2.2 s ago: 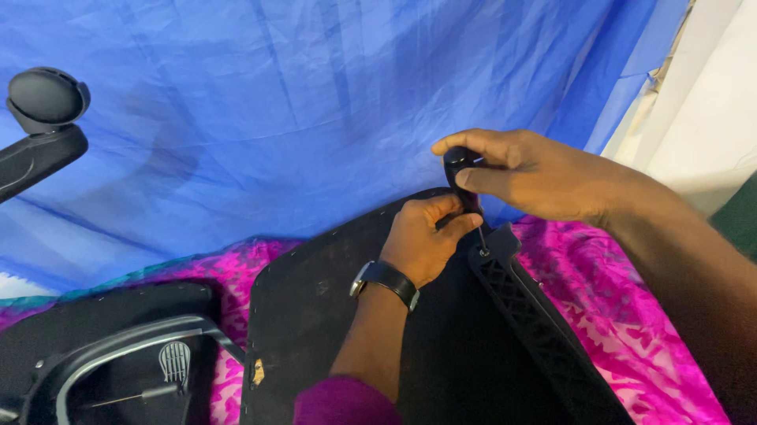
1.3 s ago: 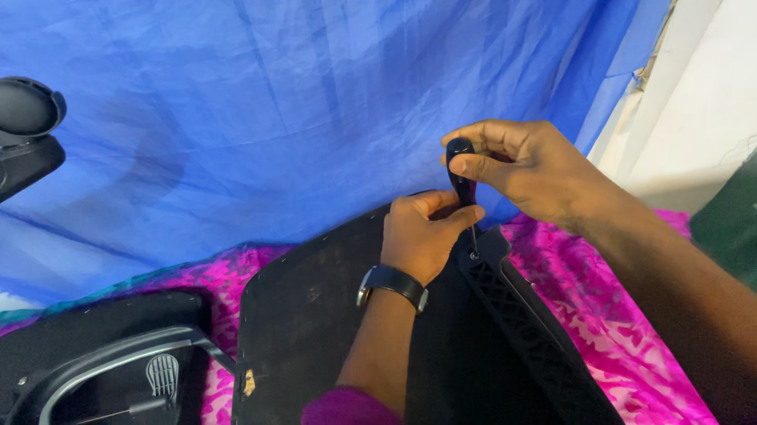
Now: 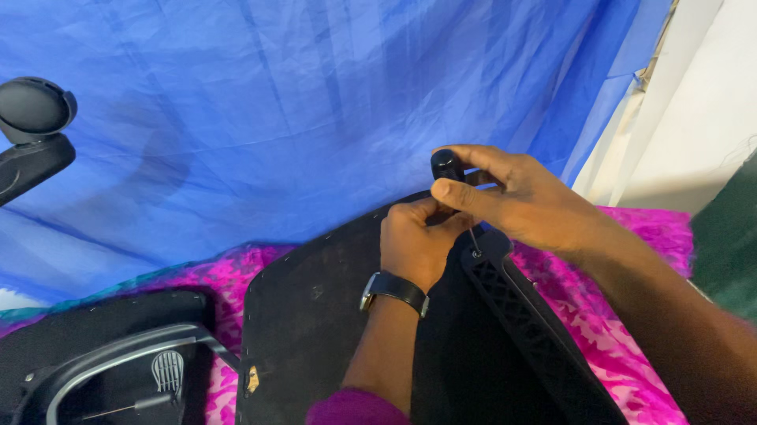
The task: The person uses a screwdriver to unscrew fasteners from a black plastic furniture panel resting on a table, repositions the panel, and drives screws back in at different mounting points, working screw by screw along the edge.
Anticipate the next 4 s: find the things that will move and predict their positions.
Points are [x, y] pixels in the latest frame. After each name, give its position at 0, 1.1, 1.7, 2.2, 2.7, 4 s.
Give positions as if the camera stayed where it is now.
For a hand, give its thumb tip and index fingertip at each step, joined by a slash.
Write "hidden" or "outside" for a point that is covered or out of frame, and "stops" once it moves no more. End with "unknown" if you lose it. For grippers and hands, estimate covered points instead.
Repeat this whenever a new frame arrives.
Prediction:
black-handled screwdriver: [454, 189] [463, 191] [448, 197] [469, 191] stops
left hand: [474, 212]/[461, 207] [481, 208]/[463, 206] [473, 216]/[458, 209] [485, 211]/[465, 206] [477, 208]/[479, 200] [478, 214]/[472, 208]
right hand: [440, 188]/[442, 161] [438, 177]/[449, 159] [441, 178]/[428, 166] [443, 167]/[455, 154] [460, 163]/[446, 147] [445, 179]/[454, 178]

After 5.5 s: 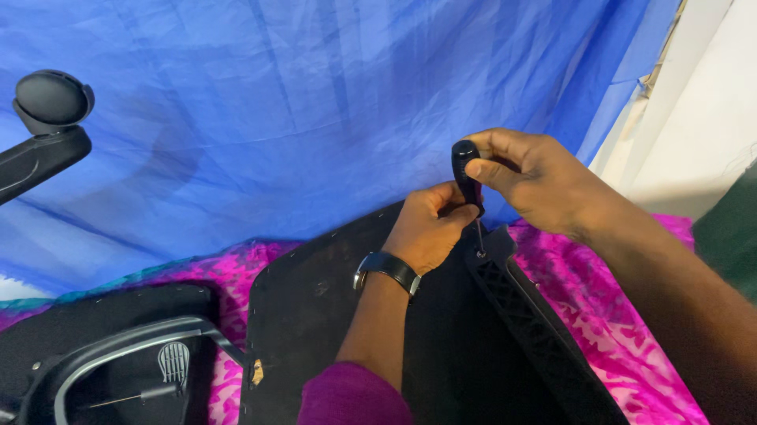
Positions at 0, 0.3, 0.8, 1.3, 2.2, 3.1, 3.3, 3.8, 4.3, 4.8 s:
black-handled screwdriver: [470, 187] [469, 188] [477, 188] [473, 188] [483, 188] [482, 187] [479, 191] [460, 195] [486, 186] [484, 186]
left hand: [479, 207]/[484, 200] [484, 207]/[473, 206] [489, 213]/[482, 206] [478, 215]/[478, 207] [503, 206]/[479, 217] [491, 208]/[484, 198] [488, 210]/[481, 207] [485, 211]/[453, 212] [488, 209]/[488, 204] [488, 207]/[487, 194]
right hand: [471, 168]/[455, 155] [463, 175]/[454, 173] [474, 170]/[470, 157] [476, 161]/[455, 158] [472, 166]/[468, 157] [469, 166]/[488, 182] [470, 174]/[476, 174] [465, 173]/[447, 165] [470, 161]/[484, 170] [468, 168]/[487, 167]

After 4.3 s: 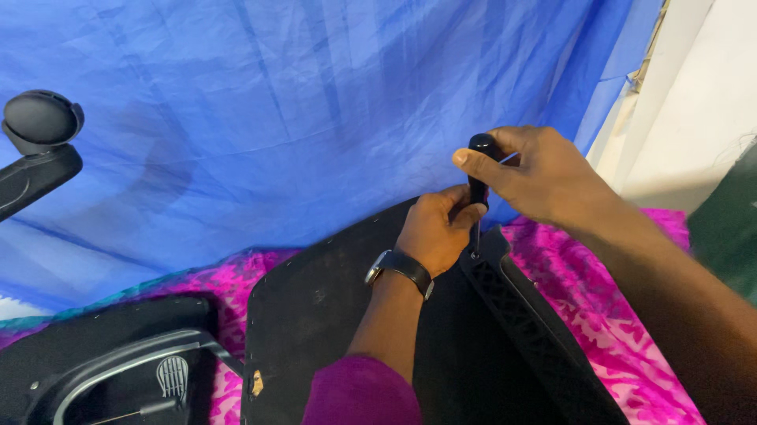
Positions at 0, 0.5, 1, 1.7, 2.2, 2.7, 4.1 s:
black-handled screwdriver: [479, 185] [476, 185] [466, 187] [479, 184] [469, 191] [445, 195] [465, 184]
left hand: [482, 208]/[482, 203] [482, 206]/[481, 193] [490, 204]/[468, 207] [480, 207]/[486, 191] [479, 209]/[472, 200] [471, 208]/[449, 210] [476, 207]/[467, 197]
right hand: [461, 161]/[476, 169] [459, 168]/[479, 166] [455, 170]/[453, 165] [459, 160]/[473, 171] [457, 174]/[460, 164] [429, 174]/[418, 161] [468, 164]/[454, 148]

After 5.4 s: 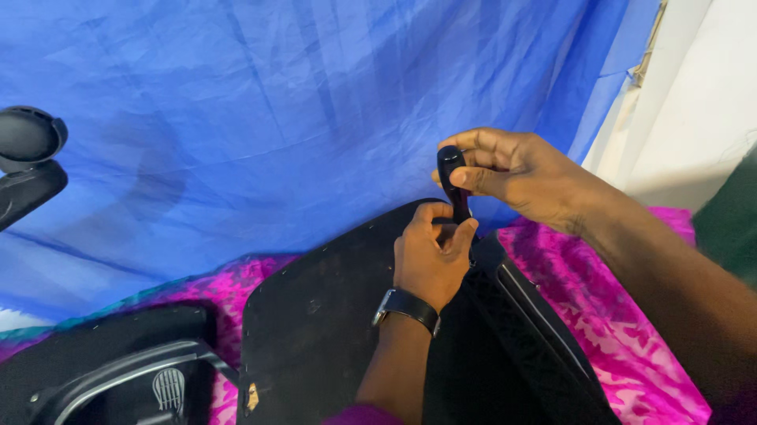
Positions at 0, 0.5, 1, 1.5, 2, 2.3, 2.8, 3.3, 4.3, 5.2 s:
left hand: [475, 222]/[452, 211] [458, 211]/[462, 200] [471, 211]/[462, 193] [467, 214]/[460, 193] [473, 209]/[464, 194] [471, 211]/[462, 200] [478, 215]/[469, 201] [464, 215]/[476, 194] [472, 215]/[460, 198] [458, 215]/[465, 203]
right hand: [454, 176]/[439, 151] [436, 170]/[443, 165] [447, 163]/[460, 152] [458, 160]/[447, 149] [430, 171]/[445, 155] [438, 169]/[453, 156] [452, 177]/[446, 155] [455, 169]/[446, 164] [446, 172]/[449, 148] [443, 176]/[439, 163]

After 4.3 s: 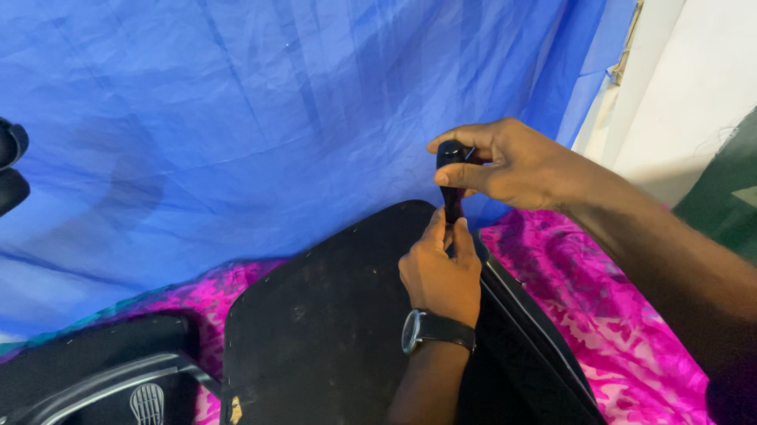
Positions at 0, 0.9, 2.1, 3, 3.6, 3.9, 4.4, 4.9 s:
black-handled screwdriver: [452, 192] [444, 198] [457, 189] [505, 237] [526, 261] [535, 256] [538, 278] [544, 286]
black chair seat panel with plastic bracket: [388, 342] [388, 342] [388, 342] [394, 346] [398, 340] [397, 337] [405, 344] [409, 347]
left hand: [463, 220]/[451, 202] [449, 220]/[456, 207] [470, 212]/[461, 209] [479, 284]/[443, 249] [493, 305]/[460, 252] [508, 310]/[457, 249] [511, 322]/[462, 268] [517, 333]/[472, 277]
right hand: [436, 177]/[438, 153] [432, 181]/[428, 167] [437, 187]/[469, 183] [466, 238]/[487, 246] [487, 276]/[483, 274] [496, 274]/[495, 272] [503, 291]/[496, 294] [509, 299]/[497, 298]

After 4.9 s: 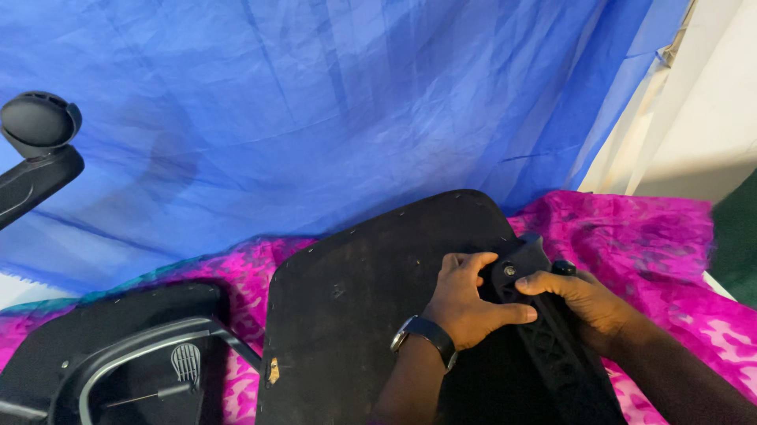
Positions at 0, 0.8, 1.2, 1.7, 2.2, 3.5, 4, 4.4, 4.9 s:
black-handled screwdriver: [565, 273] [568, 275] [569, 282] [562, 284] [556, 301] [540, 306] [547, 297] [553, 292] [547, 294]
black chair seat panel with plastic bracket: [422, 325] [429, 329] [431, 328] [423, 330] [415, 330] [385, 329] [393, 323] [398, 322] [390, 322]
left hand: [533, 318]/[490, 260] [531, 265]/[513, 231] [527, 282]/[508, 213] [527, 286]/[509, 236] [526, 274]/[496, 242] [498, 261]/[428, 186] [500, 259]/[442, 176] [507, 248]/[458, 162] [528, 291]/[475, 260]
right hand: [527, 284]/[514, 282] [531, 288]/[520, 287] [529, 293]/[518, 300] [522, 294]/[511, 299] [513, 293]/[506, 294] [504, 292]/[492, 296] [503, 273]/[498, 283] [515, 263]/[525, 278] [512, 260]/[500, 271]

